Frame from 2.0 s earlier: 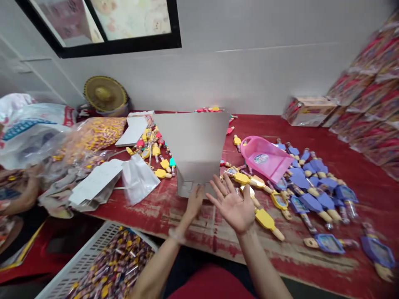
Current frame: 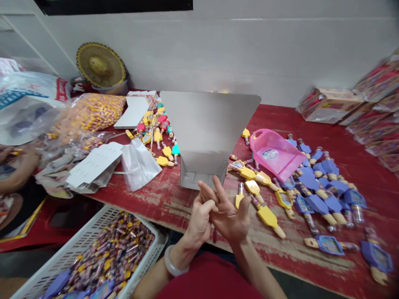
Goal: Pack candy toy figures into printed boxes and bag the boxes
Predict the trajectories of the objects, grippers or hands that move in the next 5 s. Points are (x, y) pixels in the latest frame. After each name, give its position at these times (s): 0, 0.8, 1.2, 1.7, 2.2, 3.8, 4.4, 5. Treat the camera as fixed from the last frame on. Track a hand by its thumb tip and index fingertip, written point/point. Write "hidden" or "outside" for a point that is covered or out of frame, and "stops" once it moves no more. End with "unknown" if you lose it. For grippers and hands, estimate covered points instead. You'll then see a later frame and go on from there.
open cardboard display box: (206, 144) (206, 144) (206, 144) (206, 144) (206, 144) (206, 144) (215, 152) (213, 151)
brown and white cardboard insert: (95, 164) (90, 169) (142, 167) (209, 222) (217, 216) (201, 182) (208, 183) (210, 184)
left hand: (217, 206)/(212, 201) (105, 174)/(104, 175) (127, 177)/(132, 174) (200, 196)/(200, 196) (210, 206)/(211, 198) (182, 172)/(184, 176) (190, 170)/(184, 166) (206, 181)/(210, 177)
right hand: (249, 194)/(214, 178) (239, 207)/(232, 196) (211, 195)/(212, 181) (211, 203)/(203, 196) (223, 193)/(215, 192) (221, 176)/(222, 178) (226, 174)/(228, 175) (246, 194)/(250, 190)

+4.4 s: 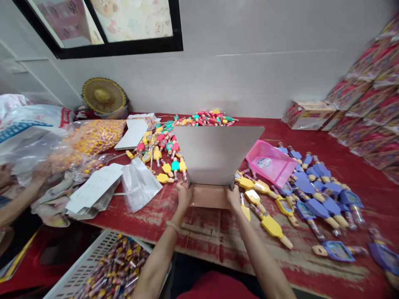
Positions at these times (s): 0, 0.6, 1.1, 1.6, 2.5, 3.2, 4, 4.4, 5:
open cardboard display box: (213, 166) (212, 165) (213, 166) (218, 157) (223, 160) (217, 156) (216, 156) stops
brown and white cardboard insert: (209, 197) (211, 198) (211, 199) (214, 197) (219, 200) (217, 193) (212, 195) (214, 194) (218, 192)
yellow candy toy: (246, 213) (246, 213) (246, 213) (244, 214) hidden (206, 180) (202, 181) stops
yellow candy toy: (246, 184) (246, 184) (246, 184) (246, 184) (246, 184) (248, 183) (208, 190) (207, 189) (205, 187)
yellow candy toy: (252, 197) (252, 197) (252, 197) (252, 197) (252, 197) (252, 197) (252, 197) (252, 197) (213, 206)
left hand: (192, 186)/(185, 183) (208, 195)/(211, 192) (215, 198)/(218, 192) (222, 198)/(224, 191) (230, 213)/(228, 202) (204, 172)/(200, 169) (205, 173)/(205, 173) unknown
right hand: (227, 187)/(229, 187) (248, 205)/(253, 201) (242, 226)/(249, 215) (242, 232)/(245, 219) unknown

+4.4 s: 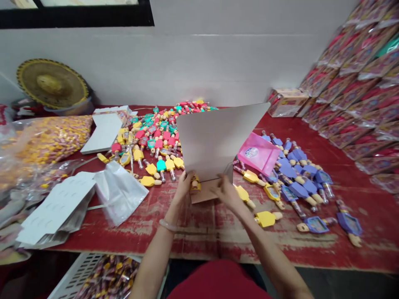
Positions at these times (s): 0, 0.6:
yellow candy toy: (242, 194) (206, 205)
right hand: (212, 188)/(217, 177) (217, 209)/(215, 204)

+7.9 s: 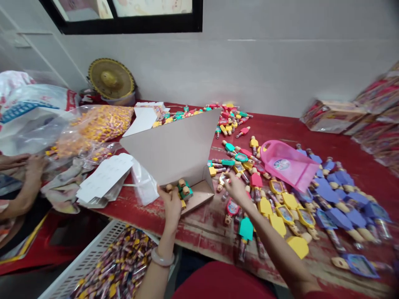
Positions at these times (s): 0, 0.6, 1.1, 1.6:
open cardboard display box: (180, 164) (191, 157) stops
brown and white cardboard insert: (195, 198) (202, 189) (203, 187) hidden
yellow candy toy: (182, 203) (187, 195) (188, 196) hidden
green candy toy: hidden (238, 171) (201, 195) (196, 194)
left hand: (174, 187)/(160, 183) (180, 180)/(171, 173) stops
right hand: (221, 181)/(221, 177) (241, 171)/(238, 167) (203, 198)/(203, 192) (194, 190)/(200, 189)

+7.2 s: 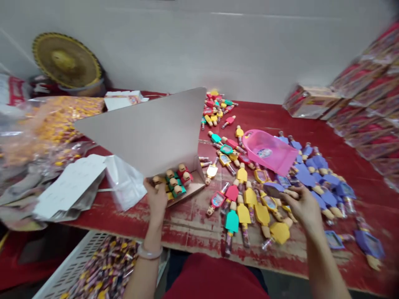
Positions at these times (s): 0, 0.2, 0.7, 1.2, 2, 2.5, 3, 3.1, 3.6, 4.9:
purple candy toy: hidden (212, 192) (188, 184) (190, 185) hidden hidden (191, 187) (192, 189) hidden hidden
red candy toy: (217, 201) (217, 201) (217, 201) (218, 190) (193, 166) hidden hidden hidden hidden hidden
red candy toy: (232, 194) (232, 194) (232, 194) (232, 194) (232, 194) (232, 194) (232, 194) (232, 192) (200, 175) hidden
red candy toy: (232, 144) (232, 144) (232, 144) (232, 144) (232, 144) (232, 144) (232, 144) (232, 144) (232, 144) (224, 151)

